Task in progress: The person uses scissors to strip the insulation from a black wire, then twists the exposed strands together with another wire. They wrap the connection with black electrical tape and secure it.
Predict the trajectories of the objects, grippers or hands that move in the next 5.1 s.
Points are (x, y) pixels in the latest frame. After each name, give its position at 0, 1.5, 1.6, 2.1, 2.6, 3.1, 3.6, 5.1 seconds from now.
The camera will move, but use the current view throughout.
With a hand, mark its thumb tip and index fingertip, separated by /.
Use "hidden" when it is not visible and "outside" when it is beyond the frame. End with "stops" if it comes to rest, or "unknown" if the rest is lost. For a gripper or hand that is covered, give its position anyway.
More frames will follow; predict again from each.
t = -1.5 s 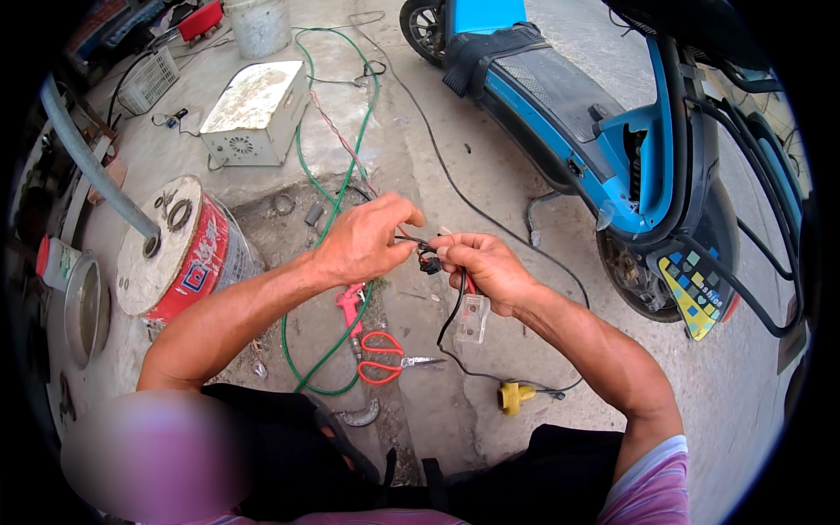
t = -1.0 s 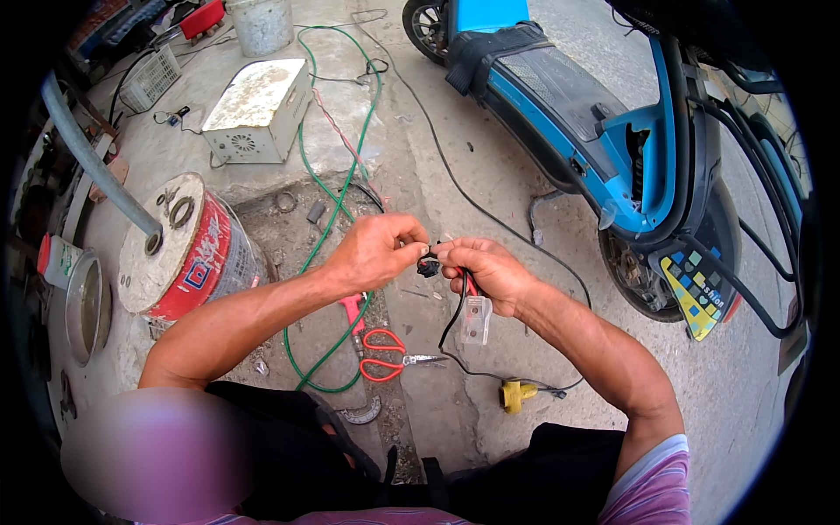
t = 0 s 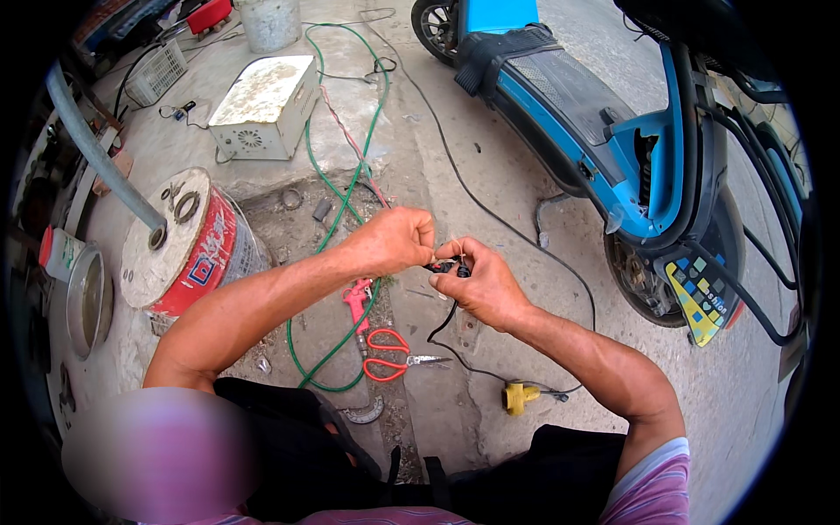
red and black wire bundle with connectors and tape: (442, 265) (441, 260) (440, 260) (439, 257) (440, 257) (440, 256) (449, 243) (440, 250)
left hand: (429, 256)/(420, 249) (436, 259)/(434, 265) (435, 257)/(430, 263) (427, 266)/(421, 268) (423, 258)/(418, 261) (430, 232)/(426, 235) (431, 238)/(428, 237) (430, 255)/(429, 251)
right hand: (437, 282)/(444, 261) (453, 259)/(445, 263) (448, 259)/(440, 260) (449, 261)/(448, 259) (450, 259)/(453, 256) (449, 273)/(451, 260) (459, 258)/(460, 243) (446, 255)/(450, 243)

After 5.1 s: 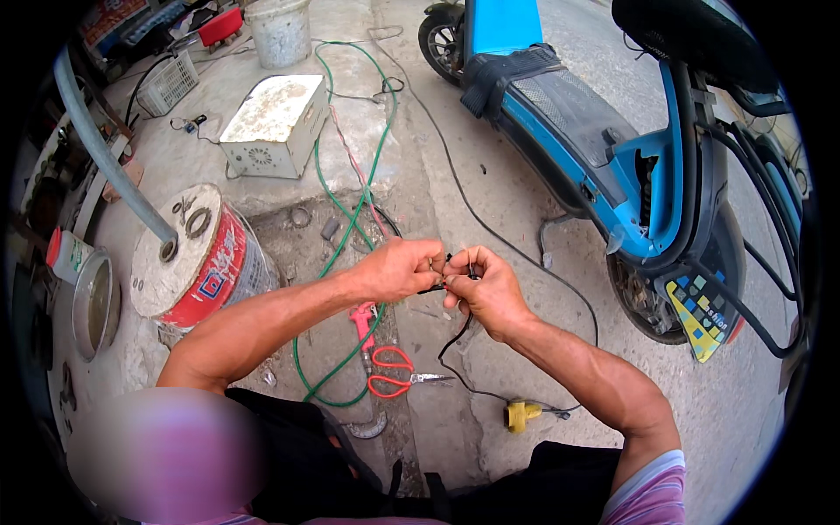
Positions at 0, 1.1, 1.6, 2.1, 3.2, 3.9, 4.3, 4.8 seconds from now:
left hand: (434, 278)/(432, 274) (437, 284)/(442, 273) (425, 273)/(440, 261) (431, 276)/(435, 266) (435, 261)/(436, 255) (436, 269)/(430, 268) (423, 254)/(420, 257) (434, 242)/(440, 244)
right hand: (450, 278)/(453, 267) (452, 284)/(456, 275) (455, 276)/(455, 271) (455, 274)/(452, 270) (457, 268)/(453, 269) (457, 261)/(451, 263) (460, 273)/(456, 271) (458, 283)/(456, 275)

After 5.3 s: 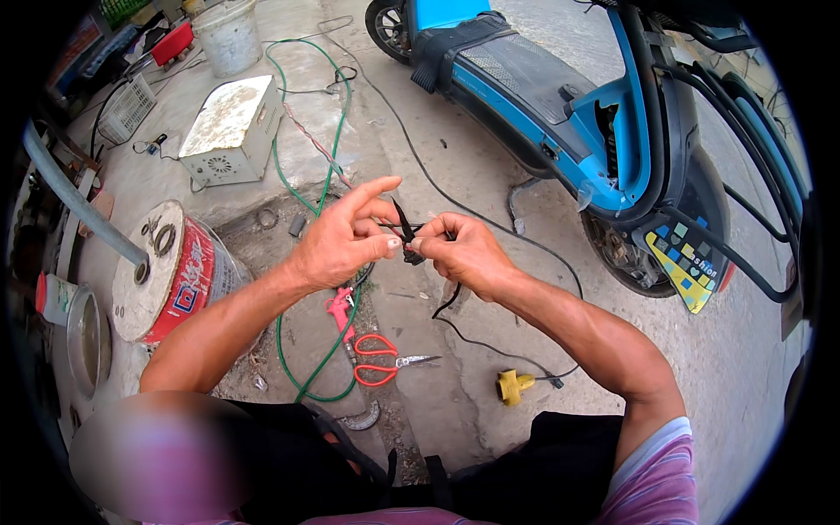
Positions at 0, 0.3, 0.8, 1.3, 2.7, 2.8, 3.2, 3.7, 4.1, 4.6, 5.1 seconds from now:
red and black wire bundle with connectors and tape: (409, 238) (413, 236) (415, 255) (408, 252) (410, 248) (409, 246) (413, 235) (424, 242) (409, 253) (398, 265) (400, 254)
left hand: (393, 239)/(395, 189) (377, 216)/(374, 185) (400, 261)/(405, 245) (395, 265)/(395, 241) (392, 278)/(387, 293) (386, 263)/(385, 278) (393, 220)/(402, 225) (408, 255)/(408, 245) (398, 278)/(400, 248) (389, 289)/(403, 262) (383, 267)/(402, 249)
right hand: (417, 245)/(423, 247) (424, 237)/(433, 243) (421, 247)/(422, 249) (411, 262)/(415, 257) (419, 247)/(421, 246) (421, 246)/(424, 243) (426, 254)/(425, 245) (422, 263)/(426, 254) (411, 270)/(415, 261) (414, 271)/(417, 262) (407, 282)/(407, 270)

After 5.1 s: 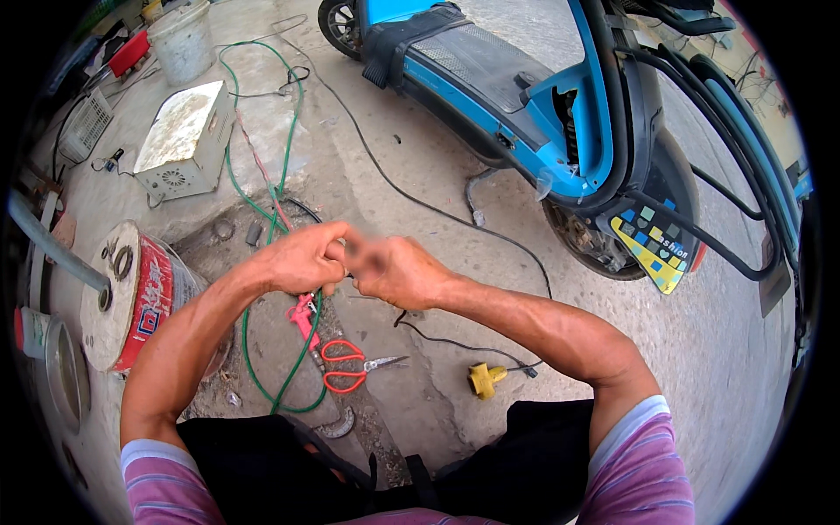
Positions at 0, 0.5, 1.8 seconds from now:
red and black wire bundle with connectors and tape: (353, 259) (356, 265) (358, 239)
left hand: (337, 274)/(355, 252) (324, 232)/(329, 233) (321, 238)/(325, 249)
right hand: (363, 286)/(363, 274) (370, 275)/(381, 278) (374, 269)/(377, 260)

